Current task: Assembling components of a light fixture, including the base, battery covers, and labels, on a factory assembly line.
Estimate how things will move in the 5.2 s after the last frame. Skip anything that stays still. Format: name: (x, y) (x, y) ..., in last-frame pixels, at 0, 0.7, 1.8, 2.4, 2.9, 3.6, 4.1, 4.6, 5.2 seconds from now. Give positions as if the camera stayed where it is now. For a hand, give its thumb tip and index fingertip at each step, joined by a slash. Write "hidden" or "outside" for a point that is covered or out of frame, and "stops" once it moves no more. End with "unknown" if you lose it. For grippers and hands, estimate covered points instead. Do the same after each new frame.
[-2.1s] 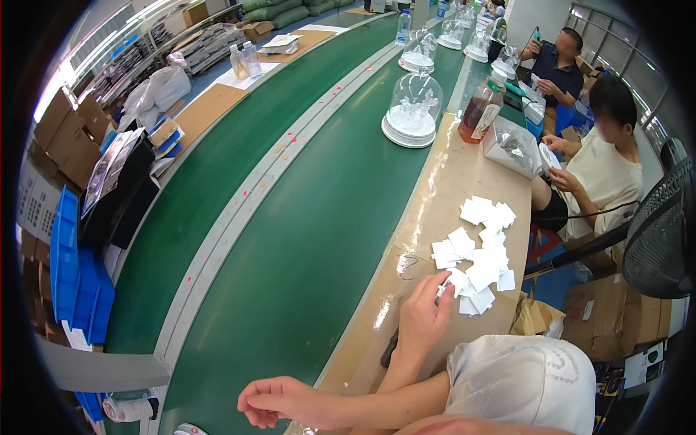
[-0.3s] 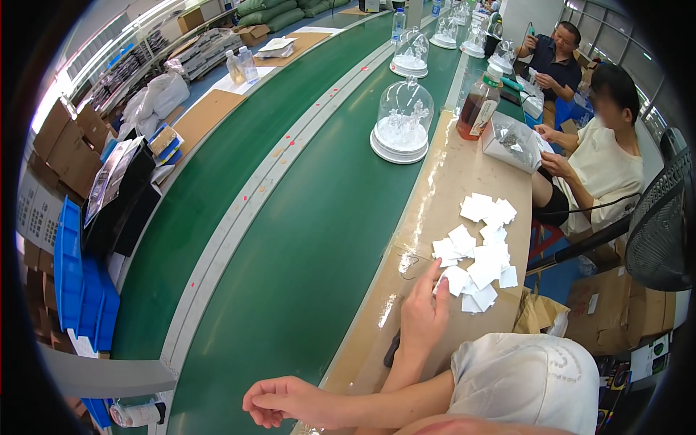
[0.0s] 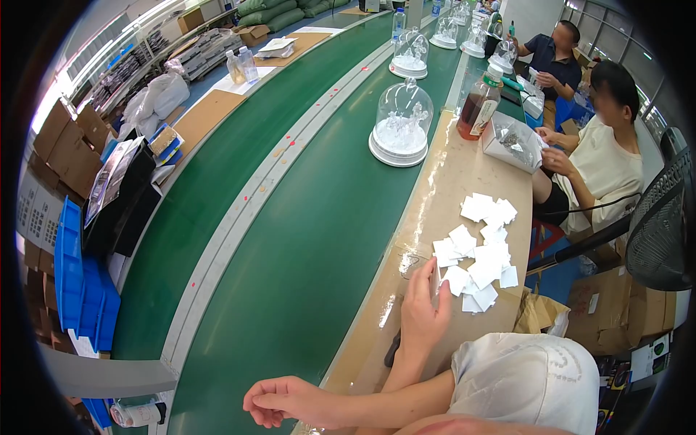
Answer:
clear dome lamp with white base: (401, 125) (401, 125) (401, 125) (401, 125) (401, 125) (389, 157) (201, 285) (200, 282) (188, 304)
white square battery cover: (438, 277) (445, 288) (438, 284) (414, 279) (395, 246) (513, 218) (381, 253) (309, 337) (276, 309)
left hand: (445, 282)/(434, 259) (467, 292)/(439, 272) (444, 283)/(437, 261) (420, 277)/(418, 273) (398, 259)/(370, 216) (401, 158)/(331, 133) (149, 335)/(181, 268) (165, 328)/(182, 272) (173, 373)/(173, 298)

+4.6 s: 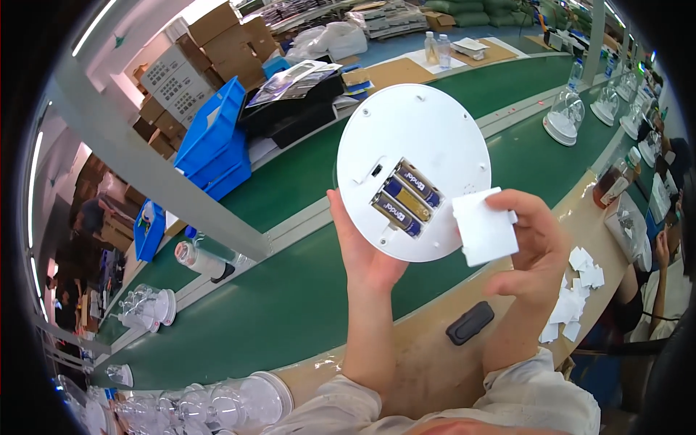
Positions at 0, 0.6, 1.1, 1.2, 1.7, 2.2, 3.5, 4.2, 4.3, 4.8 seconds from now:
clear dome lamp with white base: (409, 173) (381, 184) (351, 201) (348, 202) (341, 210) (344, 209) (334, 221) (328, 216) stops
white square battery cover: (485, 226) (468, 207) (431, 243) (424, 245) (421, 245) (424, 249) (414, 258) (410, 252) (408, 254) (399, 252)
left hand: (329, 196)/(376, 166) (307, 232)/(347, 182) (320, 245)/(356, 208) (325, 243)/(360, 208) (339, 259)/(370, 233) (362, 337)/(388, 327) (367, 274)/(383, 273) (344, 284)/(361, 265) (341, 284)/(358, 262) (321, 284)/(341, 247)
right hand: (476, 285)/(495, 204) (475, 230)/(455, 213) (462, 243)/(424, 262) (452, 252)/(415, 267) (449, 251)/(406, 261) (455, 256)/(408, 265) (439, 269)/(408, 276) (445, 267)/(405, 268) (441, 273)/(405, 273) (434, 269)/(399, 274)

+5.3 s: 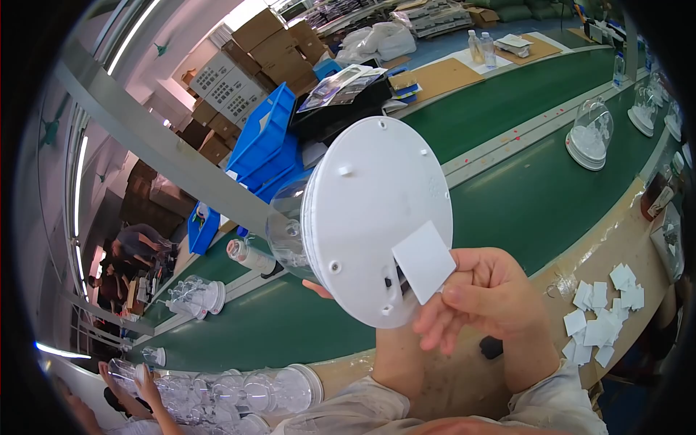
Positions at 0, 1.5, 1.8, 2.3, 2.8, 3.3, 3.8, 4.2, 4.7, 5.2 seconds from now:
clear dome lamp with white base: (364, 223) (391, 211) (384, 213) (413, 196) (421, 191) (418, 197) (413, 207) (414, 206) (380, 214) (370, 252)
white square battery cover: (424, 261) (439, 251) (459, 256) (441, 232) (451, 216) (468, 232) (473, 239) (464, 242) hidden hidden
left hand: (337, 282)/(363, 231) (315, 262)/(355, 186) (318, 265)/(352, 185) (334, 233)/(375, 181) (345, 219)/(390, 177) (335, 224)/(385, 181) (328, 230)/(378, 188) (332, 226)/(380, 185) (358, 237)/(333, 208) (382, 267)/(325, 243)
right hand: (448, 283)/(421, 279) (443, 287)/(452, 178) (464, 266)/(450, 180) (450, 248)/(482, 164) (443, 256)/(470, 166) (455, 262)/(490, 153) (461, 268)/(479, 163) (449, 264)/(486, 155) (503, 230)/(517, 186) (603, 315)/(607, 307)

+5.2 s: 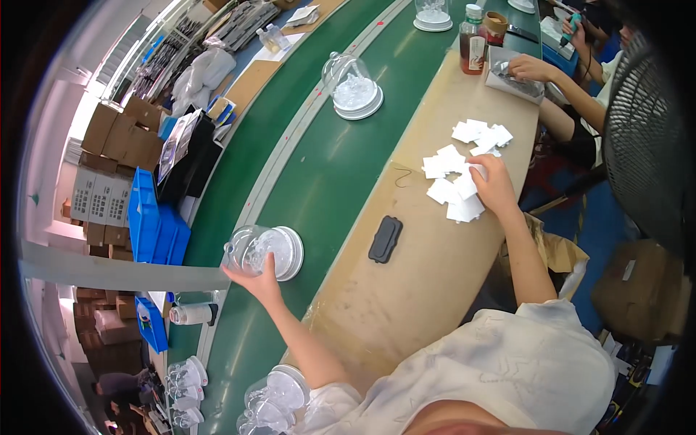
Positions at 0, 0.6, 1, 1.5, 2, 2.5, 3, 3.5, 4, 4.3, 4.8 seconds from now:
clear dome lamp with white base: (265, 252) (245, 264) stops
clear dome lamp with white base: (351, 87) (351, 87) (351, 87) (337, 99) (321, 160) (301, 334) (321, 353) (304, 369) (291, 379) (291, 386) (293, 393)
white square battery cover: hidden hidden (470, 192) (474, 186) (489, 186) (419, 289) (371, 365) (364, 359) (373, 392) (365, 393) (352, 397)
left hand: (267, 254)/(222, 265) (301, 248)/(273, 235) (350, 135)/(306, 122) (348, 95)/(296, 95) (311, 185)/(279, 180) (272, 366)/(276, 329) (275, 381)/(293, 338) (272, 401)/(280, 344) (270, 415)/(264, 349) (273, 421)/(264, 352) (280, 426)/(266, 356)
right hand: (470, 168)/(470, 160) (460, 190)/(469, 169) (464, 191)/(472, 190) (469, 190)/(474, 190) (493, 177)/(489, 174) (431, 271)/(418, 239) (383, 354)/(364, 343) (399, 370)/(367, 355) (415, 394)/(378, 402) (409, 394)/(368, 401) (383, 400)/(330, 384)

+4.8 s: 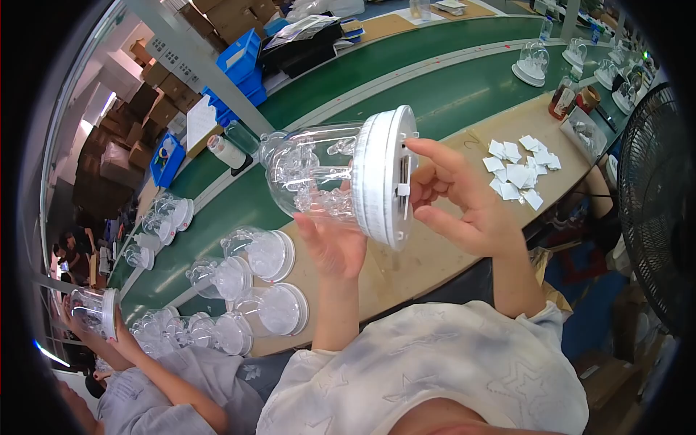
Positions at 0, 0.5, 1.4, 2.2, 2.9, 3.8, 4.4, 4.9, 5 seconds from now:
clear dome lamp with white base: (345, 176) (348, 182) (357, 182) (351, 182) (392, 192) (404, 202) (393, 208) (383, 208) (387, 207)
white square battery cover: (409, 185) (415, 192) (411, 194) (414, 194) (428, 204) (428, 210) (440, 231) (424, 222) (439, 218)
left hand: (292, 216)/(316, 167) (297, 216)/(321, 168) (297, 204)/(329, 168) (302, 212)/(322, 169) (321, 188)/(372, 176) (338, 183)/(395, 181) (345, 216)/(359, 189) (331, 215)/(364, 193) (333, 210)/(370, 190)
right hand: (423, 214)/(412, 149) (415, 215)/(422, 133) (410, 201)/(427, 138) (415, 207)/(421, 139) (416, 202)/(421, 163) (435, 210)/(429, 186) (439, 241)/(456, 227) (443, 222)/(449, 219) (453, 217)/(453, 215)

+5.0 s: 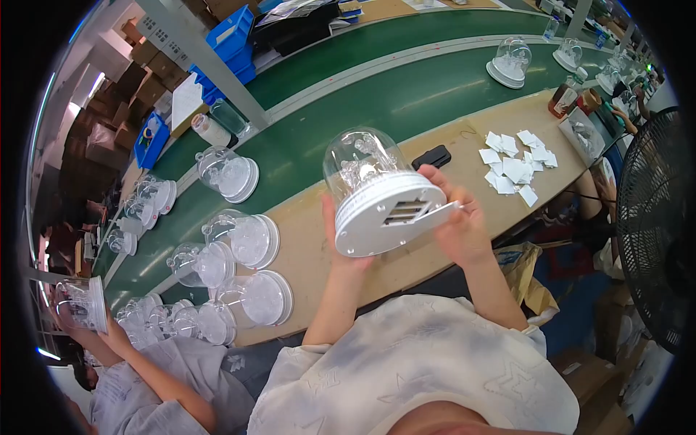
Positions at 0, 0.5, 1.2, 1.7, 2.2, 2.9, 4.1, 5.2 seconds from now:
clear dome lamp with white base: (380, 196) (387, 194) (393, 194) (392, 198) (397, 202) (395, 205) (318, 129) (297, 150)
white square battery cover: (437, 213) (456, 190) (414, 182) (413, 189) (418, 202) (418, 207) hidden hidden
left hand: (322, 197)/(362, 176) (334, 187)/(371, 172) (341, 185)/(375, 172) (334, 186)/(376, 172) (332, 184)/(379, 173) (327, 187)/(375, 172) (336, 129)/(280, 127) (357, 255)/(364, 258)
right hand: (453, 213)/(452, 210) (470, 182)/(476, 155) (438, 182)/(439, 163) (438, 186)/(436, 168) (439, 195)/(425, 151) (427, 199)/(419, 165) (441, 217)/(439, 203) (453, 203)/(446, 199)

